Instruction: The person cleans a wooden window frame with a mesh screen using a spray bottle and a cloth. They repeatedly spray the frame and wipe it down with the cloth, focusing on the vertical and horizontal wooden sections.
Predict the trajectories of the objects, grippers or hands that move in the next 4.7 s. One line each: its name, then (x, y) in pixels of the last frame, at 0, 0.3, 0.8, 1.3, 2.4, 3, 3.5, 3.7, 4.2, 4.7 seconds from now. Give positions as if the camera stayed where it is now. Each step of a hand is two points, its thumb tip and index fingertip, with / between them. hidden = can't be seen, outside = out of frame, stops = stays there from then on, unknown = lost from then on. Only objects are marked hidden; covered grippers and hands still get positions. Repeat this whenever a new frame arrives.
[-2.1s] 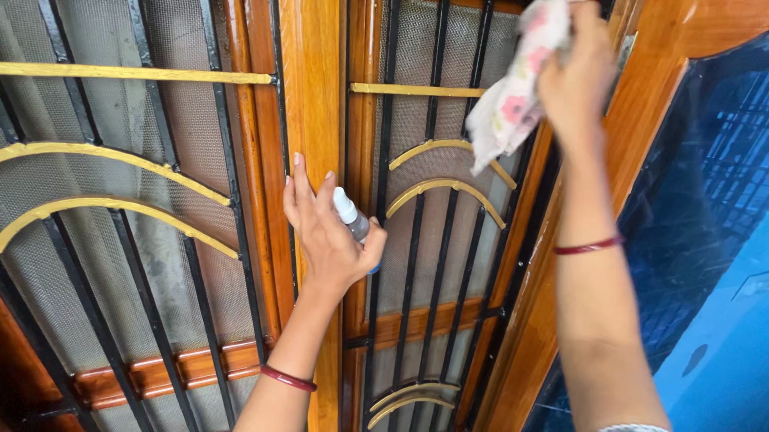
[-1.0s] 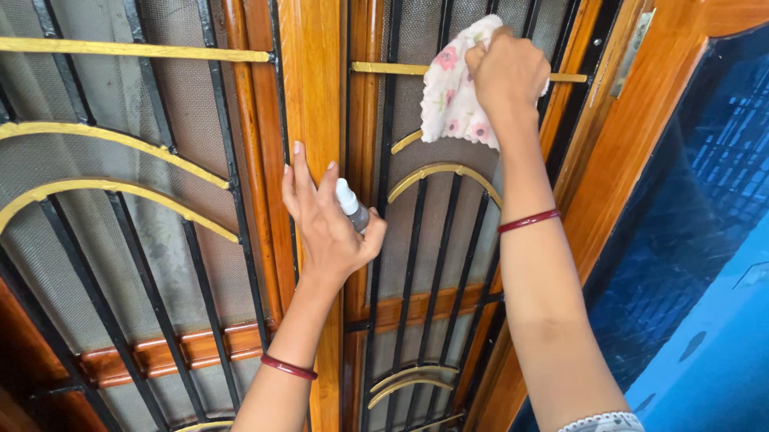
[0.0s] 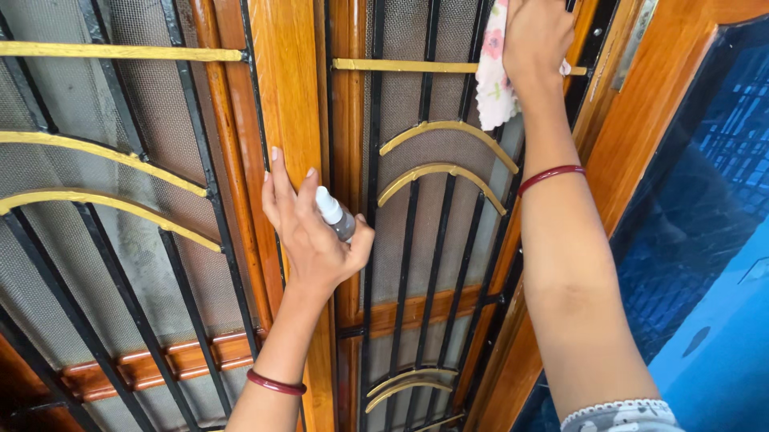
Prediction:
small clear spray bottle with white nozzle: (342, 223) (343, 223) (341, 222) (341, 226) (345, 223) (535, 130) (583, 94) (577, 99) (565, 120) (485, 98)
white cloth with pink flowers: (500, 66) (500, 67) (505, 79) (540, 64) (542, 64) (546, 234) (575, 257) (576, 248) (541, 250) (516, 245)
left hand: (354, 213)/(314, 173) (353, 213)/(314, 174) (353, 212)/(311, 172) (354, 215)/(313, 176) (359, 212)/(319, 176) (559, 106)/(548, 33) (611, 61)/(595, 16) (609, 66)/(600, 14) (595, 92)/(593, 28) (513, 67)/(503, 40)
right hand: outside/(532, 4) (517, 1)/(534, 8) (509, 44)/(530, 38) outside (550, 48)/(577, 40) (568, 206)/(586, 198) (598, 240)/(606, 226) (595, 237)/(608, 220) (552, 239)/(565, 221) (539, 234)/(542, 216)

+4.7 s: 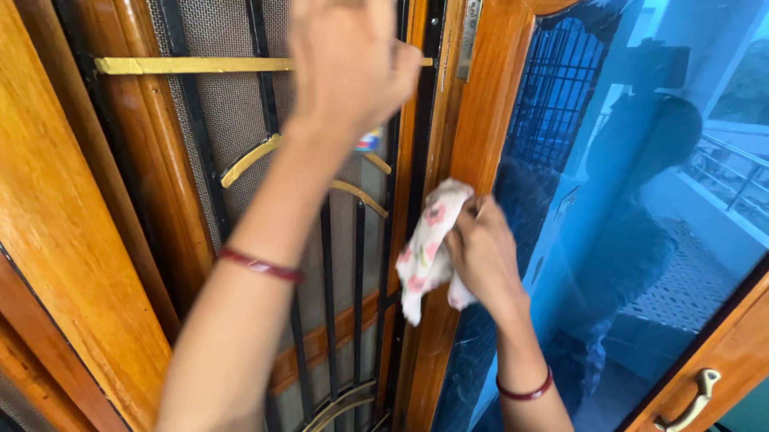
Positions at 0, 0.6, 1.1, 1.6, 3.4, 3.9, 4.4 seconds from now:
small clear spray bottle with white nozzle: (370, 84) (216, 101) (191, 119) (193, 119) (183, 112) (185, 112) (180, 104)
white cloth with pink flowers: (433, 246) hidden hidden (418, 41) hidden hidden (456, 34)
left hand: (396, 42)/(380, 6) (203, 71)/(186, 32) (160, 88)/(147, 63) (162, 90)/(147, 70) (166, 83)/(133, 50) (159, 86)/(135, 29) (155, 77)/(121, 7)

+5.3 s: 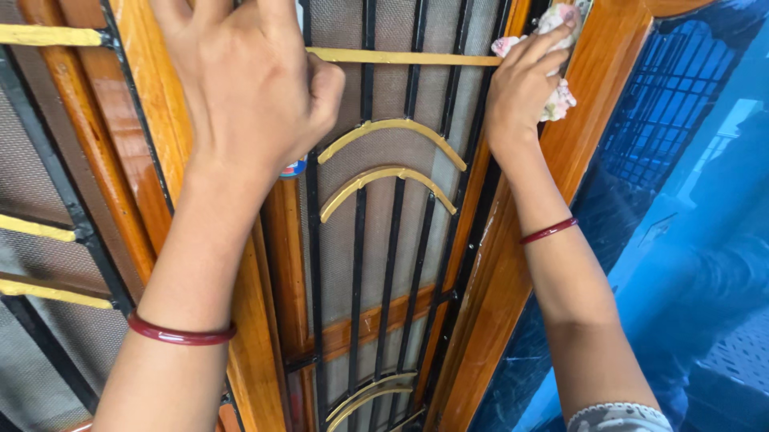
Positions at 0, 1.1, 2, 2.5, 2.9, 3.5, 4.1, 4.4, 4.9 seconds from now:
small clear spray bottle with white nozzle: (297, 94) (285, 113) (296, 182) (291, 182) (299, 217) (299, 230) (300, 239) stops
white cloth with pink flowers: (547, 62) (487, 194) (457, 82) (350, 88) (343, 52) (329, 73) (310, 102) (337, 101) (361, 102)
left hand: (289, 65)/(276, 3) (287, 81)/outside (305, 131)/(275, 8) (299, 149)/(262, 42) (311, 194)/(283, 117) (312, 202)/(279, 131) (313, 212)/(277, 141) stops
right hand: (523, 68)/(544, 33) (492, 194)/(481, 181) (459, 69)/(478, 45) (358, 60)/(376, 9) outside (327, 40)/outside (305, 72)/(277, 12) (351, 68)/(329, 18) (384, 71)/(363, 28)

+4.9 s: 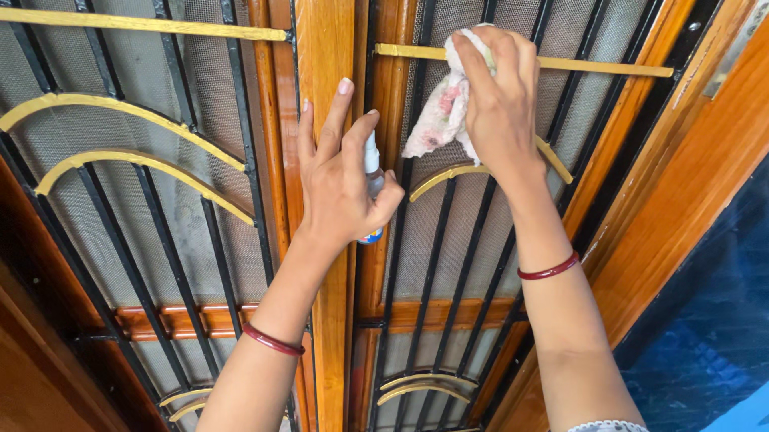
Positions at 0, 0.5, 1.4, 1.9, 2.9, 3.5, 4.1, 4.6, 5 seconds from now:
small clear spray bottle with white nozzle: (373, 188) (374, 189) (377, 188) (379, 189) (376, 220) (416, 255) (431, 269) (432, 250) (459, 230)
white cloth with pink flowers: (451, 98) (506, 104) (587, 123) (431, 95) (417, 197) (415, 331) (459, 329) (443, 332) (490, 330)
left hand: (387, 175)/(371, 119) (387, 175)/(370, 118) (389, 173)/(373, 118) (393, 173)/(375, 119) (392, 205)/(363, 145) (431, 232)/(374, 180) (448, 274)/(383, 210) (449, 246)/(422, 180) (471, 221)/(464, 176)
right hand: (476, 75)/(459, 39) (552, 82)/(535, 51) (644, 107)/(663, 77) (434, 87)/(444, 63) (395, 215)/(396, 193) (431, 313)/(451, 270) (434, 320)/(478, 312) (446, 317)/(460, 284) (496, 315)/(515, 290)

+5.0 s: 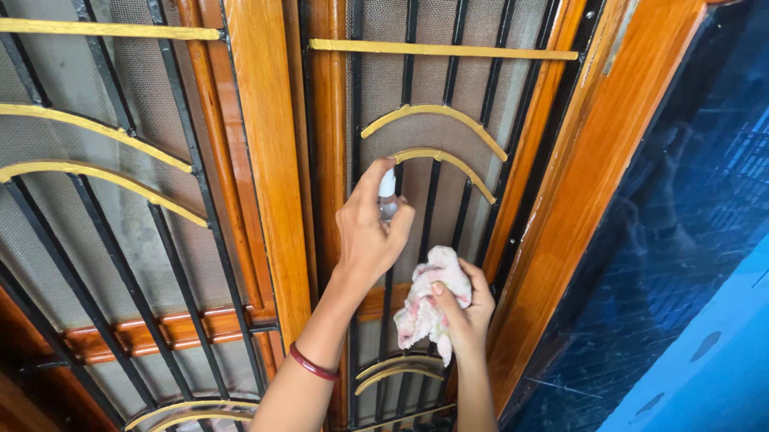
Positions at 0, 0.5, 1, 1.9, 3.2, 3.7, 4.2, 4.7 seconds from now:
small clear spray bottle with white nozzle: (388, 208) (415, 221) (445, 241) (368, 253) (282, 255) stops
white cloth with pink flowers: (433, 300) (469, 296) (496, 295) (537, 212) (478, 200) (521, 124) (482, 71) (473, 102)
left hand: (400, 199)/(387, 157) (429, 214)/(425, 174) (454, 235)/(459, 198) (384, 245)/(343, 205) (303, 247)/(261, 213) (305, 249)/(267, 217) stops
right hand: (437, 286)/(453, 262) (484, 277)/(499, 258) (514, 279)/(526, 263) (533, 211)/(580, 203) (491, 190)/(488, 181) (525, 126)/(558, 108) (459, 88)/(478, 68) (466, 111)/(471, 108)

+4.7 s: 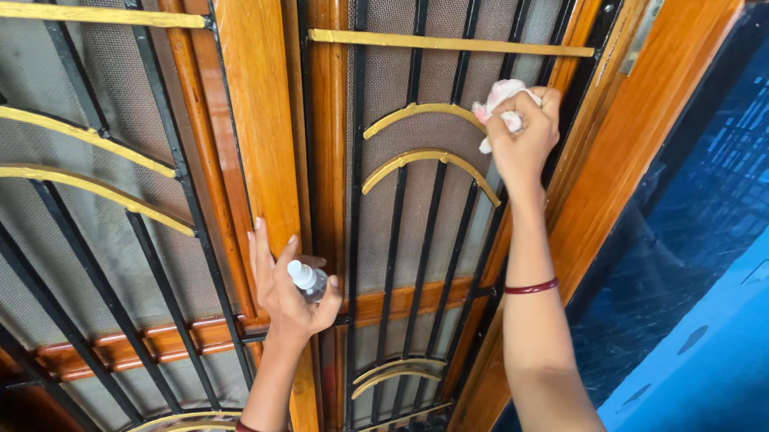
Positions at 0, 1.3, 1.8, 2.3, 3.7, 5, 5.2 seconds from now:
small clear spray bottle with white nozzle: (311, 282) (310, 290) (311, 292) (311, 292) (309, 294) (312, 299) (314, 299)
white cloth with pink flowers: (505, 108) (466, 84) (512, 102) (423, 65) (355, 81) outside outside
left hand: (331, 270)/(296, 238) (331, 279)/(297, 245) (330, 282)/(300, 248) (331, 281)/(301, 246) (330, 286)/(298, 248) stops
right hand: (497, 118)/(502, 115) (458, 80)/(476, 87) (493, 98)/(525, 102) (394, 71)/(410, 59) (338, 97)/(339, 73) outside outside

